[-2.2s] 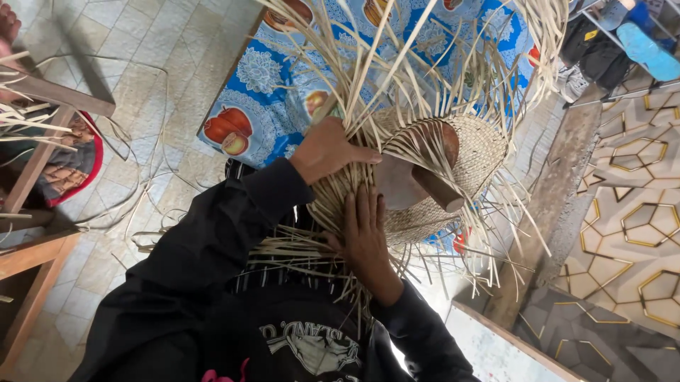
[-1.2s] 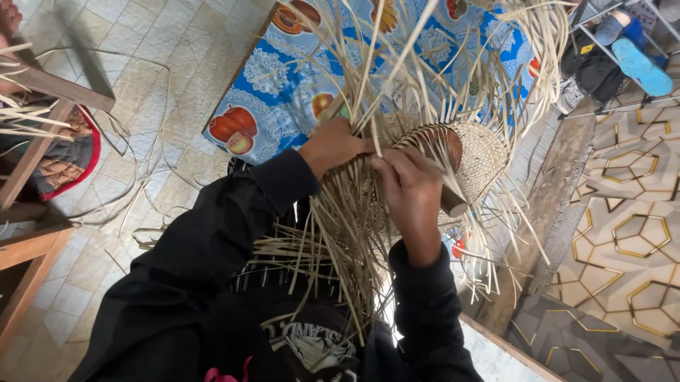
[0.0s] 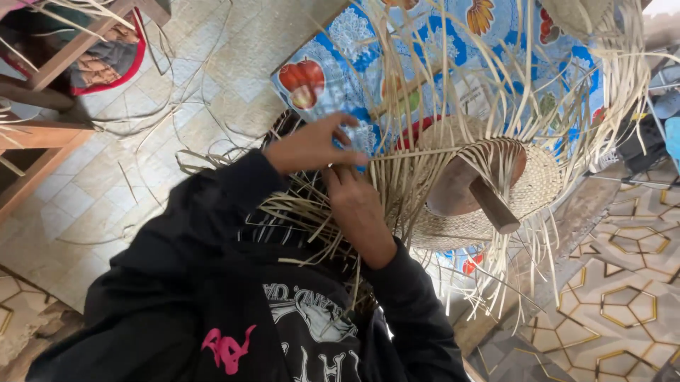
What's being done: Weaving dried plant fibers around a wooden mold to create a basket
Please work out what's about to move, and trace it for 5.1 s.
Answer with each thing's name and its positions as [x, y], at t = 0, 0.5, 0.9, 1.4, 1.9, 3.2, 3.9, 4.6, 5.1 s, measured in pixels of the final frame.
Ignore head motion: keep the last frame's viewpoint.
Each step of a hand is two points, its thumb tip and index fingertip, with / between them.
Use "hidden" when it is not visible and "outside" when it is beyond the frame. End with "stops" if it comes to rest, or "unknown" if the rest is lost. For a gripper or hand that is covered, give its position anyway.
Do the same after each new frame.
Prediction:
bunch of dried plant fiber strips: [402, 159] [400, 159] [398, 157] [385, 160] [385, 157] [401, 159] [402, 154] [390, 161] [390, 155]
left hand: [367, 153]/[356, 116] [364, 121]/[372, 136] [372, 152]/[374, 151] [376, 154]/[383, 156] [369, 153]/[375, 147] [378, 155]/[378, 175] [372, 152]/[362, 174] [372, 159]/[377, 160] [374, 150]/[383, 158]
right hand: [333, 179]/[326, 168] [327, 180]/[321, 165] [349, 195]/[340, 185] [382, 151]/[395, 153] [379, 148]/[393, 150] [434, 155]/[431, 147] [469, 135]/[469, 134] [381, 168]/[392, 164] [391, 139]/[385, 132]

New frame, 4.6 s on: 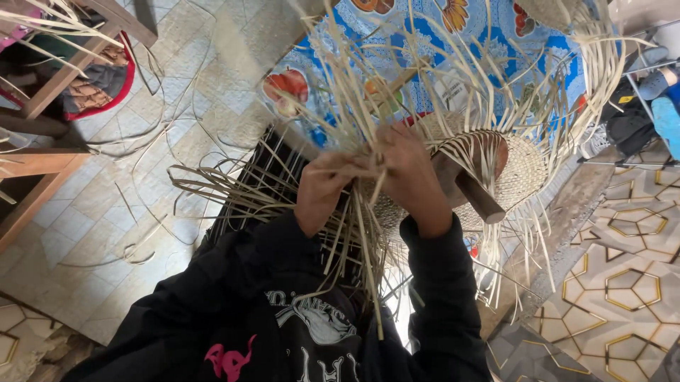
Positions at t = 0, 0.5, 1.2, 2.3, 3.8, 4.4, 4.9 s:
bunch of dried plant fiber strips: [372, 164] [371, 159] [373, 160] [376, 160] [382, 157] [383, 156] [389, 156]
left hand: [355, 164]/[360, 165] [355, 155]/[365, 162] [366, 162]/[372, 157] [373, 154]/[377, 155] [385, 149]/[385, 154] [379, 146]/[383, 145] [393, 148]/[396, 147]
right hand: [361, 172]/[374, 167] [369, 143]/[364, 137] [365, 153]/[388, 159] [382, 159]/[387, 149] [392, 139]/[398, 136] [390, 180]/[385, 167] [401, 143]/[403, 144]

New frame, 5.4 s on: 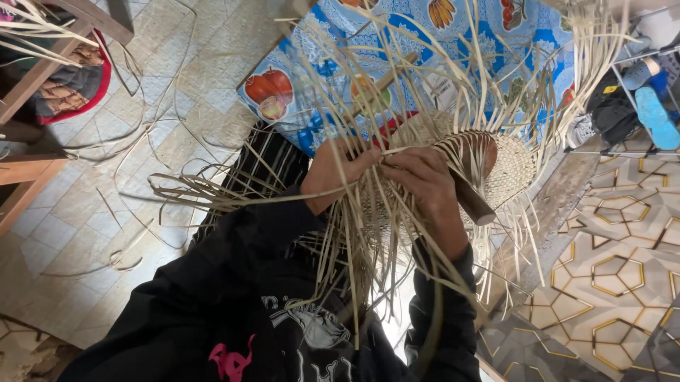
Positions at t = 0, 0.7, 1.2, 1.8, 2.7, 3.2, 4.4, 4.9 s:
bunch of dried plant fiber strips: [378, 157] [380, 156] [382, 148] [392, 151] [391, 146] [396, 151] [404, 151] [407, 153]
left hand: [378, 145]/[376, 156] [383, 141]/[381, 149] [389, 142]/[386, 151] [400, 134]/[384, 160] [400, 137]/[392, 145] [422, 132]/[390, 151] [405, 138]/[385, 153] [425, 132]/[397, 152]
right hand: [383, 170]/[379, 168] [386, 172]/[390, 165] [390, 130]/[401, 130] [413, 164]/[399, 157] [400, 138]/[407, 133] [402, 169]/[404, 170] [418, 160]/[419, 153] [418, 159]/[418, 156]

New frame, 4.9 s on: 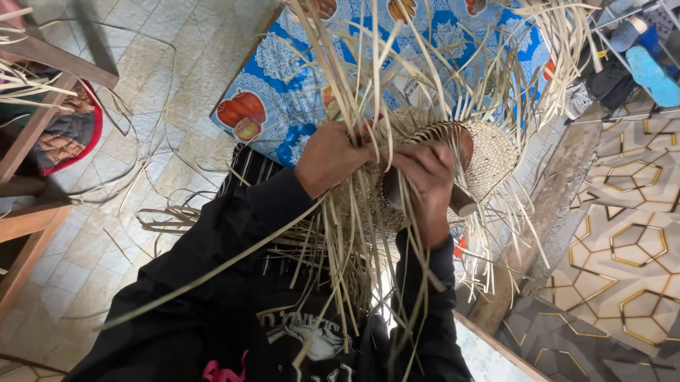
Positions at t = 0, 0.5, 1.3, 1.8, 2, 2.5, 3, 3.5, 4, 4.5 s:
bunch of dried plant fiber strips: [374, 155] [377, 149] [374, 147] [378, 147] [380, 151] [381, 149] [383, 149] [383, 147] [380, 146] [387, 145]
left hand: [388, 131]/[366, 154] [387, 132]/[369, 152] [388, 131]/[365, 152] [386, 125]/[372, 140] [383, 128]/[364, 148] [390, 136]/[374, 146] [388, 129]/[373, 145] [392, 131]/[382, 135] [390, 130]/[374, 130] [381, 136]/[373, 139]
right hand: [383, 159]/[384, 156] [389, 143]/[392, 145] [399, 114]/[390, 113] [394, 140]/[396, 142] [397, 156]/[392, 160] [404, 146]/[399, 146] [402, 125]/[405, 128] [405, 130]/[411, 133] [394, 149]/[399, 145] [413, 125]/[412, 132]

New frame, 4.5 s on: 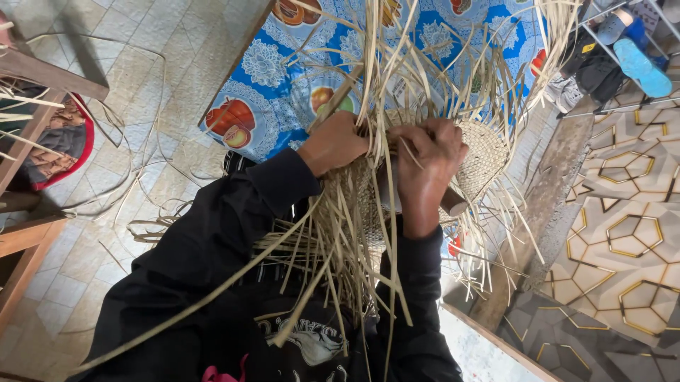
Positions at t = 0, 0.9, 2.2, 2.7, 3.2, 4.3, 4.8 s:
bunch of dried plant fiber strips: [374, 146] [375, 138] [376, 144] [375, 148] [374, 144] [354, 162] [338, 172]
left hand: [369, 137]/[361, 140] [365, 138]/[361, 123] [367, 138]/[362, 135] [378, 133]/[347, 138] [373, 130]/[362, 146] [380, 138]/[355, 128] [321, 160]/[323, 175]
right hand: [398, 125]/[397, 133] [395, 117]/[403, 121] [409, 121]/[409, 138] outside [664, 224]/[661, 221] [402, 259]/[355, 285] [320, 256]/[305, 230]

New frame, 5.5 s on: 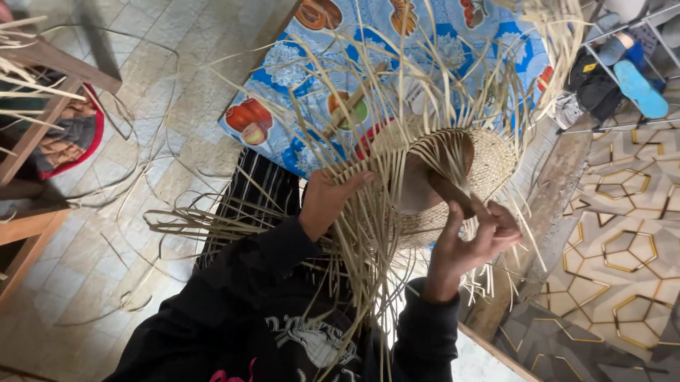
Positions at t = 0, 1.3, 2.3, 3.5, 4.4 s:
bunch of dried plant fiber strips: [374, 168] [369, 171] [382, 167] [378, 166] [380, 155]
left hand: [363, 174]/[354, 194] [352, 184]/[354, 165] [404, 153]/[371, 147] [403, 153]/[370, 149] [408, 139]/[383, 142]
right hand: [454, 202]/[472, 198] [423, 220]/[423, 241] [331, 225]/[373, 188] [400, 217]/[400, 214] [360, 164]/[360, 168]

